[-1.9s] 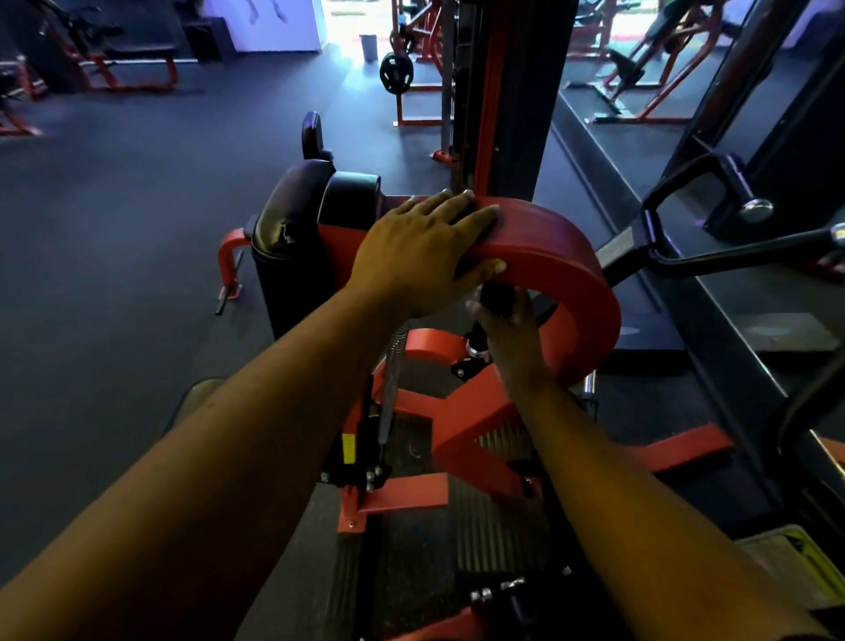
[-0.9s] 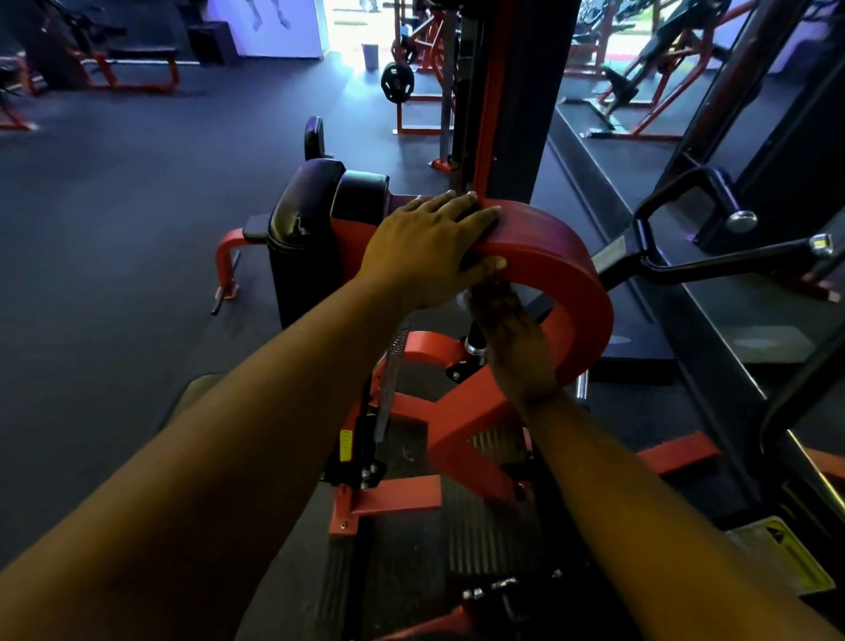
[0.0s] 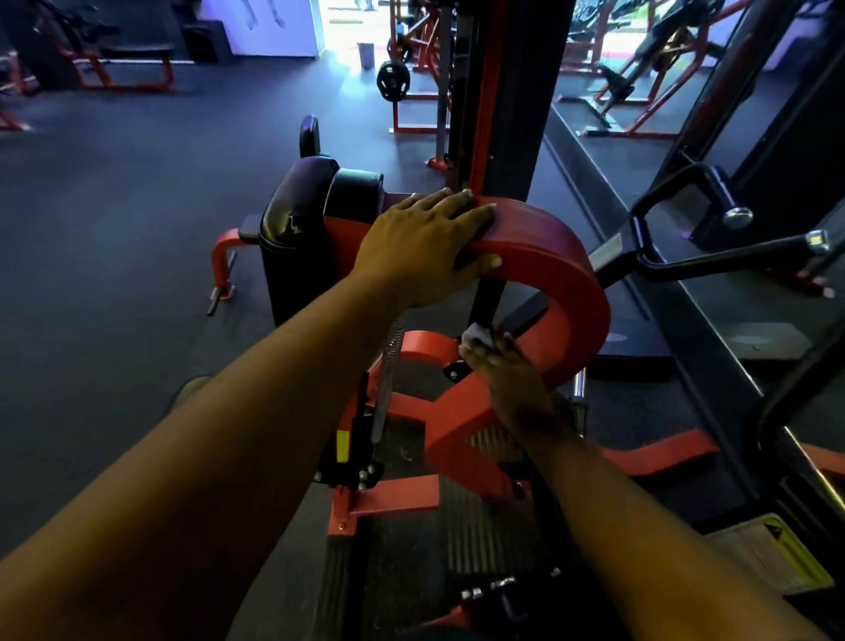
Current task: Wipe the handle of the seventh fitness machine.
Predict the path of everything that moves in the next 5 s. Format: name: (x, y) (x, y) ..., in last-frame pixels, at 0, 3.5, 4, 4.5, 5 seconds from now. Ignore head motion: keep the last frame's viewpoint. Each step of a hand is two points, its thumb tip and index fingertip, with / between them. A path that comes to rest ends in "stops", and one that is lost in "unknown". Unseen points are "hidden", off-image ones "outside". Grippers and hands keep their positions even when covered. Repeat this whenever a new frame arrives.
crumpled white wipe: (475, 337) (467, 290) (444, 362) (423, 426) (193, 620)
left hand: (498, 257)/(490, 196) (498, 256)/(490, 195) (495, 260)/(484, 205) (404, 417)/(399, 349) outside
right hand: (490, 362)/(469, 340) (486, 317)/(471, 288) unknown

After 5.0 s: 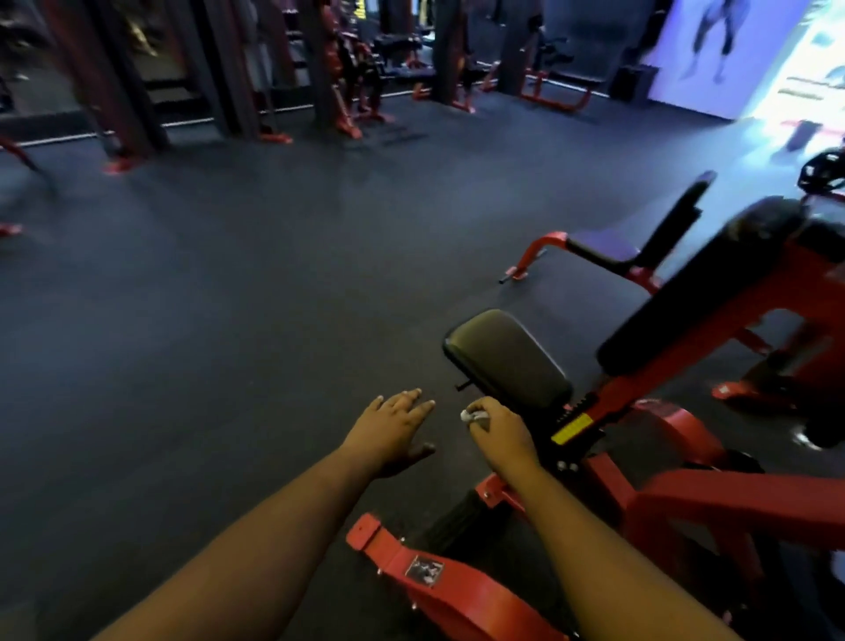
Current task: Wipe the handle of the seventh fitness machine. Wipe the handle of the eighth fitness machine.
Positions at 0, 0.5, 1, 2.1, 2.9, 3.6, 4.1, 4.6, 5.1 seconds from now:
crumpled white wipe: (473, 416) (251, 382) (145, 302) (145, 143) (178, 87) (192, 65) (198, 46) (204, 31) (217, 19)
left hand: (434, 443)/(431, 393) (215, 420)/(208, 376) (111, 332)/(97, 303) (121, 153)/(118, 139) (162, 94)/(156, 84) (178, 68)/(174, 59) (186, 51)/(183, 43) (194, 35)/(193, 28) (210, 22)/(208, 15)
right hand: (469, 424)/(468, 418) (250, 388)/(256, 374) (151, 302)/(150, 303) (151, 137)/(152, 141) (182, 84)/(182, 86) (196, 61)/(193, 62) (200, 47)/(198, 44) (207, 31)/(206, 30) (219, 18)/(219, 17)

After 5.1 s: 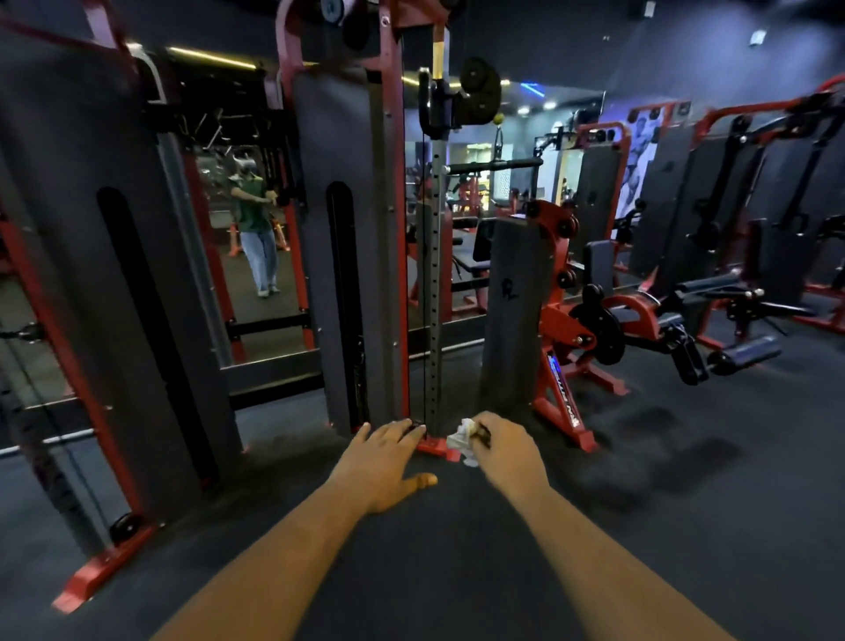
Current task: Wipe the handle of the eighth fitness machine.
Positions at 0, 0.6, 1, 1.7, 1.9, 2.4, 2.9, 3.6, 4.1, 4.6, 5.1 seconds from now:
crumpled white wipe: (463, 440) (476, 287) (503, 236) (509, 188) (514, 176) (511, 159) stops
left hand: (435, 474)/(423, 419) (454, 298)/(451, 271) (482, 244)/(479, 221) (498, 187)/(496, 166) (500, 175)/(495, 154) (503, 168)/(486, 163) stops
right hand: (473, 441)/(469, 431) (482, 286)/(479, 283) (508, 236)/(506, 235) (515, 189)/(514, 185) (519, 179)/(519, 173) (511, 163)/(509, 156) (510, 162)/(508, 151) (513, 166)/(508, 165) stops

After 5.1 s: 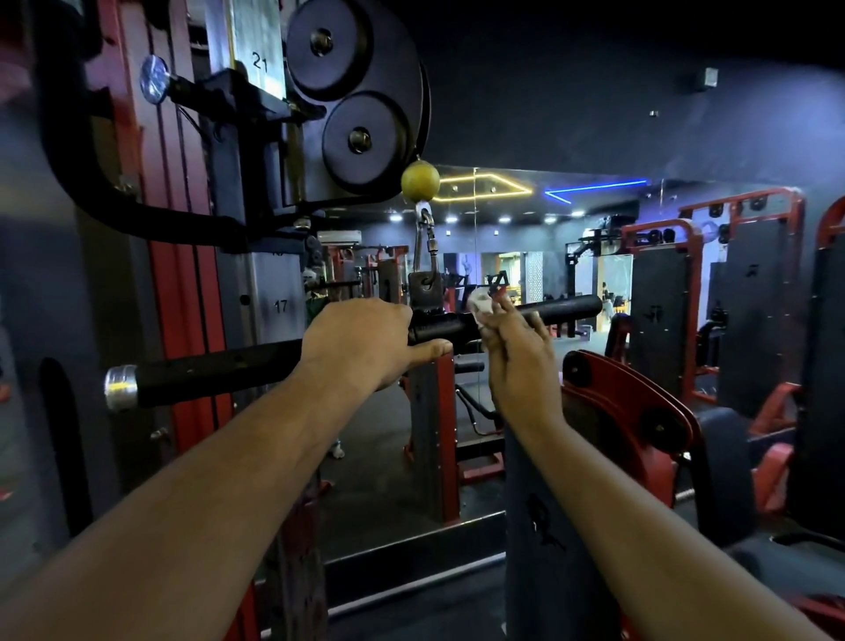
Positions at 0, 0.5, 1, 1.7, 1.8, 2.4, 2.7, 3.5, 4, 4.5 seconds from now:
crumpled white wipe: (481, 305) (494, 305) (492, 305) (572, 295) (591, 292) (560, 293) (540, 297) (483, 309) (454, 310) (502, 301)
right hand: (492, 330)/(482, 323) (503, 327)/(494, 319) (501, 329)/(491, 319) (576, 311)/(568, 299) (598, 306)/(591, 299) (571, 310)/(553, 296) (547, 305)/(522, 284) (498, 320)/(486, 304) (484, 324)/(461, 308) (528, 323)/(507, 302)

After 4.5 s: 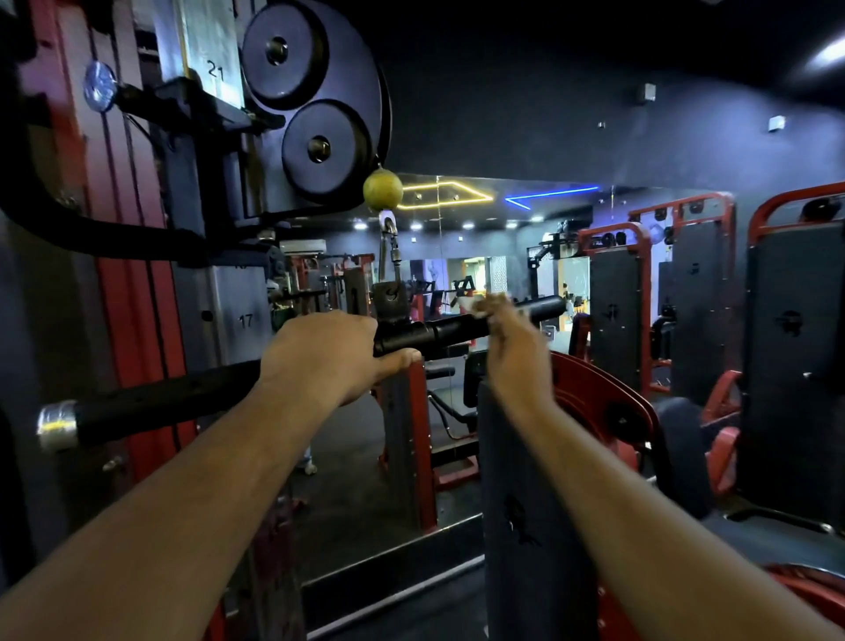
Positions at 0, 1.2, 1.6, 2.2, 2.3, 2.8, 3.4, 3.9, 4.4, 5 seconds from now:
crumpled white wipe: (473, 307) (475, 340) (464, 339) (498, 290) (488, 295) (479, 303) (560, 289) hidden hidden hidden
right hand: (498, 327)/(478, 307) (477, 337)/(471, 334) (470, 331)/(463, 330) (501, 320)/(490, 291) (498, 328)/(481, 299) (502, 329)/(479, 300) (559, 316)/(546, 286) (510, 297)/(500, 302) (506, 289)/(511, 306) (495, 296)/(508, 312)

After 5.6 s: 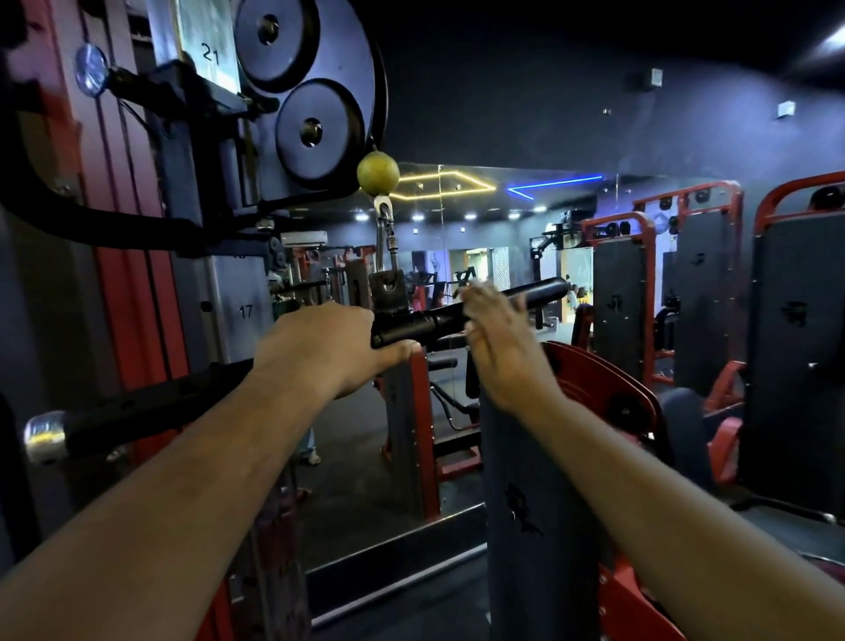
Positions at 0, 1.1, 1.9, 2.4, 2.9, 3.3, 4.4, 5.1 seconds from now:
crumpled white wipe: (473, 289) (524, 275) (427, 306) (447, 299) (457, 298) (537, 278) (443, 342) (402, 330)
black straight cable bar handle: (389, 332) (391, 330) (390, 329) (393, 333) (386, 332) (385, 332) (391, 330) (372, 339)
left hand: (421, 347)/(367, 351) (422, 347)/(367, 350) (418, 347)/(362, 344) (428, 345)/(370, 353) (421, 344)/(366, 350) (421, 344)/(367, 355) (423, 344)/(369, 353) (135, 422)/(99, 385)
right hand: (467, 321)/(462, 287) (534, 305)/(516, 277) (434, 306)/(429, 319) (461, 324)/(444, 294) (477, 334)/(460, 291) (524, 304)/(527, 270) (437, 336)/(420, 332) (406, 360)/(411, 322)

